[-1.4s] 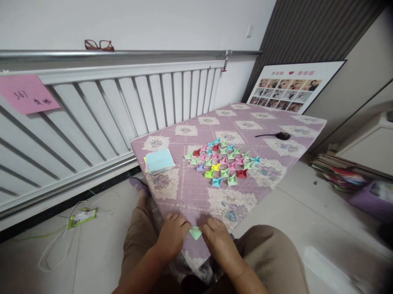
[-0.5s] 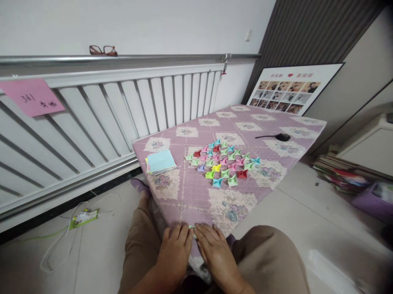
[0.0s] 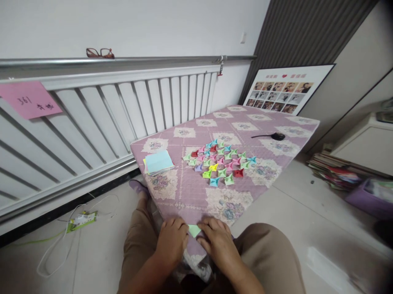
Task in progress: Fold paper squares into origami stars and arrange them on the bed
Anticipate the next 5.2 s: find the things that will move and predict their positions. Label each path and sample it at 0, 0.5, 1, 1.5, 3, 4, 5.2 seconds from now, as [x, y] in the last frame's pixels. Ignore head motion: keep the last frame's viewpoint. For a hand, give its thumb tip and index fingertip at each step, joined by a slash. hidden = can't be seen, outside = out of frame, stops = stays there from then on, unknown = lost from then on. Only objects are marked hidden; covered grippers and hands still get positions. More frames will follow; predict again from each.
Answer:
light green origami paper star: [194, 231] [194, 231] [194, 233] [194, 233] [195, 245] [194, 250] [193, 241]
left hand: [187, 234]/[189, 229] [189, 232]/[189, 231] [191, 233]/[192, 232] [189, 232]/[190, 229] [192, 243]/[190, 249] [190, 251]/[187, 253] [191, 240]/[191, 230]
right hand: [201, 237]/[197, 226] [200, 234]/[198, 228] [200, 233]/[199, 232] [199, 234]/[197, 229] [195, 239]/[196, 245] [194, 246]/[196, 249] [196, 243]/[191, 247]

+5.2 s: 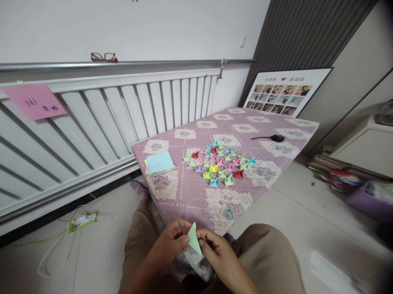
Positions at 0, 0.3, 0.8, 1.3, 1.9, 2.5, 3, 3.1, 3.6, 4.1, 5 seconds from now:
light green origami paper star: [194, 239] [195, 239] [197, 242] [197, 236] [197, 236] [198, 237] [194, 231] stops
left hand: [192, 238]/[191, 229] [193, 241]/[195, 228] [194, 244]/[191, 242] [195, 239]/[194, 228] [196, 242]/[195, 246] [194, 233]/[196, 233] [190, 228]/[193, 228] [189, 227]/[193, 228] [188, 226]/[190, 227] [190, 226]/[191, 227] [189, 235]/[191, 234]
right hand: [196, 241]/[192, 245] [198, 247]/[194, 250] [198, 240]/[202, 250] [198, 235]/[201, 240] [199, 227]/[201, 236] [199, 226]/[202, 235] [201, 230]/[198, 229] [200, 230]/[197, 228] [200, 229]/[198, 229] [201, 228]/[198, 229] [199, 238]/[196, 239]

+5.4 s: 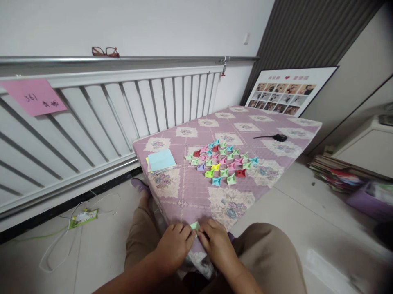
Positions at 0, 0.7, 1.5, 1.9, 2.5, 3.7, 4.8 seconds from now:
light green origami paper star: [195, 227] [195, 229] [198, 229] [196, 229] [195, 229] [195, 229] [197, 235]
left hand: [191, 242]/[195, 232] [191, 228]/[191, 226] [192, 227]/[194, 229] [192, 232]/[193, 236] stops
right hand: [200, 231]/[200, 235] [202, 229]/[202, 225] [201, 227]/[200, 230] [200, 232]/[199, 236] [200, 229]/[202, 235] [200, 227]/[199, 222] [200, 233]/[200, 239]

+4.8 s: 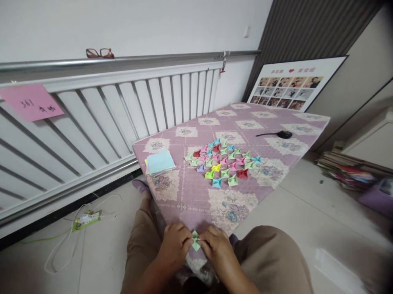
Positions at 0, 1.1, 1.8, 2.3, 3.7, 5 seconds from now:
light green origami paper star: [196, 240] [203, 227] [205, 224] [225, 202] [226, 195] [228, 193]
left hand: [190, 238]/[193, 242] [190, 229]/[195, 230] [194, 227]/[196, 232] [215, 205]/[218, 209] [217, 198]/[219, 201] [221, 198]/[222, 200]
right hand: [199, 239]/[199, 244] [214, 228]/[210, 224] [233, 217]/[229, 219] [251, 214]/[247, 213] [254, 178]/[251, 176] [243, 185]/[239, 185]

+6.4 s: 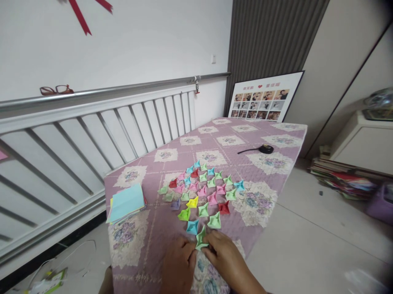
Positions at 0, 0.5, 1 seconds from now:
right hand: [207, 247]/[204, 247] [206, 244]/[206, 249] [214, 232]/[214, 239]

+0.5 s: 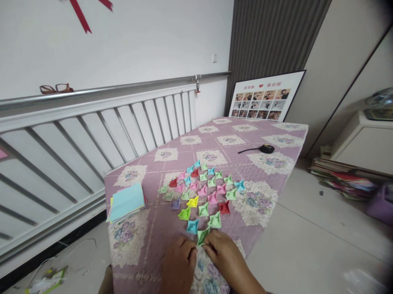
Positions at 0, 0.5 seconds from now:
right hand: [206, 244]/[206, 249] [214, 232]/[214, 239]

